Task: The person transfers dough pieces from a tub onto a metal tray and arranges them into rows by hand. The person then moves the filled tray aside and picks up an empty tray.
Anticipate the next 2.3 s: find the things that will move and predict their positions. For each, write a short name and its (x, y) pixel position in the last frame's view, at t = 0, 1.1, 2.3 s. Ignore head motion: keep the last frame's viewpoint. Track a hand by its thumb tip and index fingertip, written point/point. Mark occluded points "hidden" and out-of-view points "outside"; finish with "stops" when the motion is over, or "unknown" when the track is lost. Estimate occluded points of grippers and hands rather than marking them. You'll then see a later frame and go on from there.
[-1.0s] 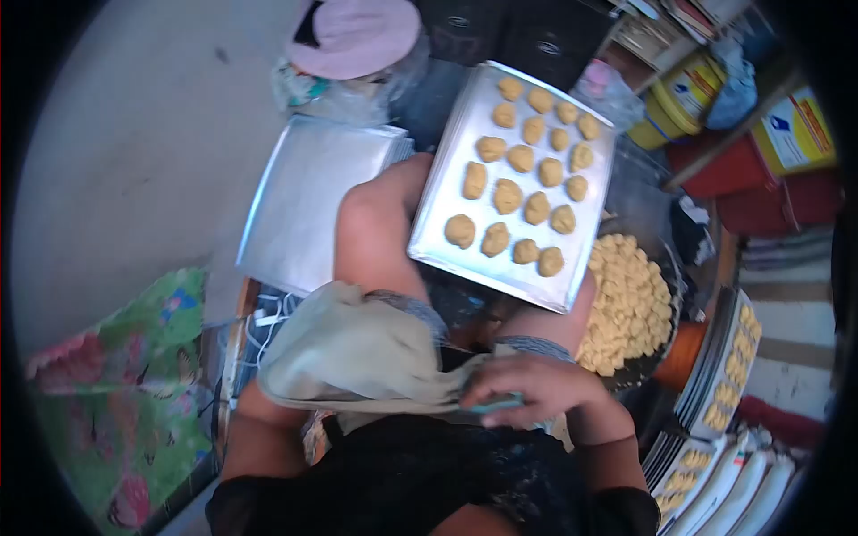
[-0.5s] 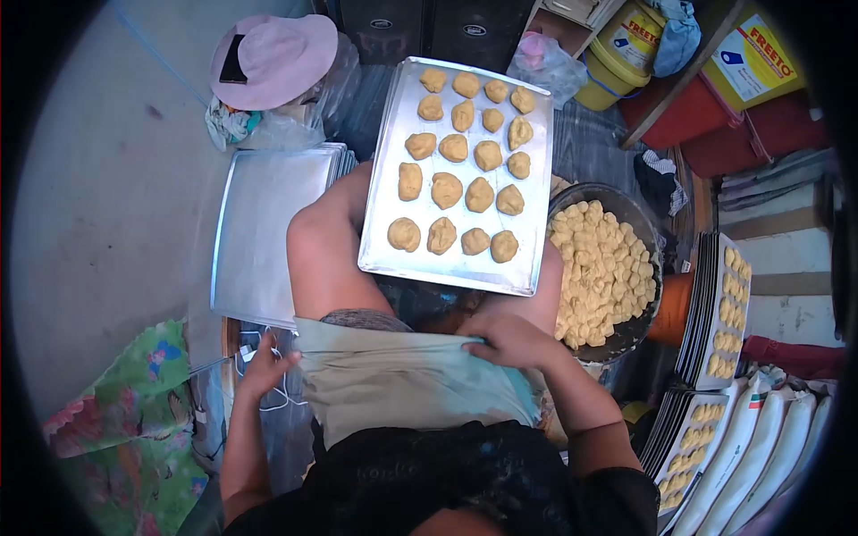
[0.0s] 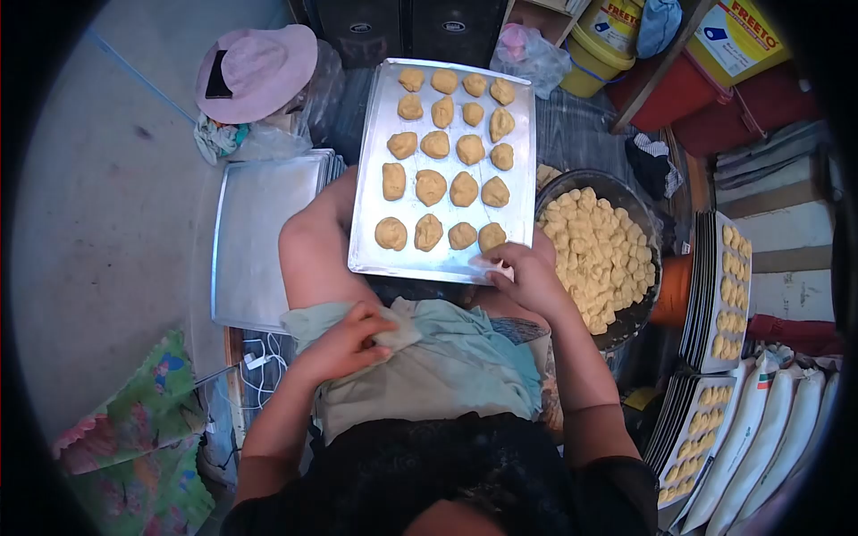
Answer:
empty metal baking tray: (264, 241) (266, 244) (305, 166)
left hand: (384, 347)/(386, 331) (273, 319)/(277, 329) (305, 307)/(304, 279)
right hand: (494, 278)/(488, 259) (398, 272)/(386, 257) (418, 177)/(410, 165)

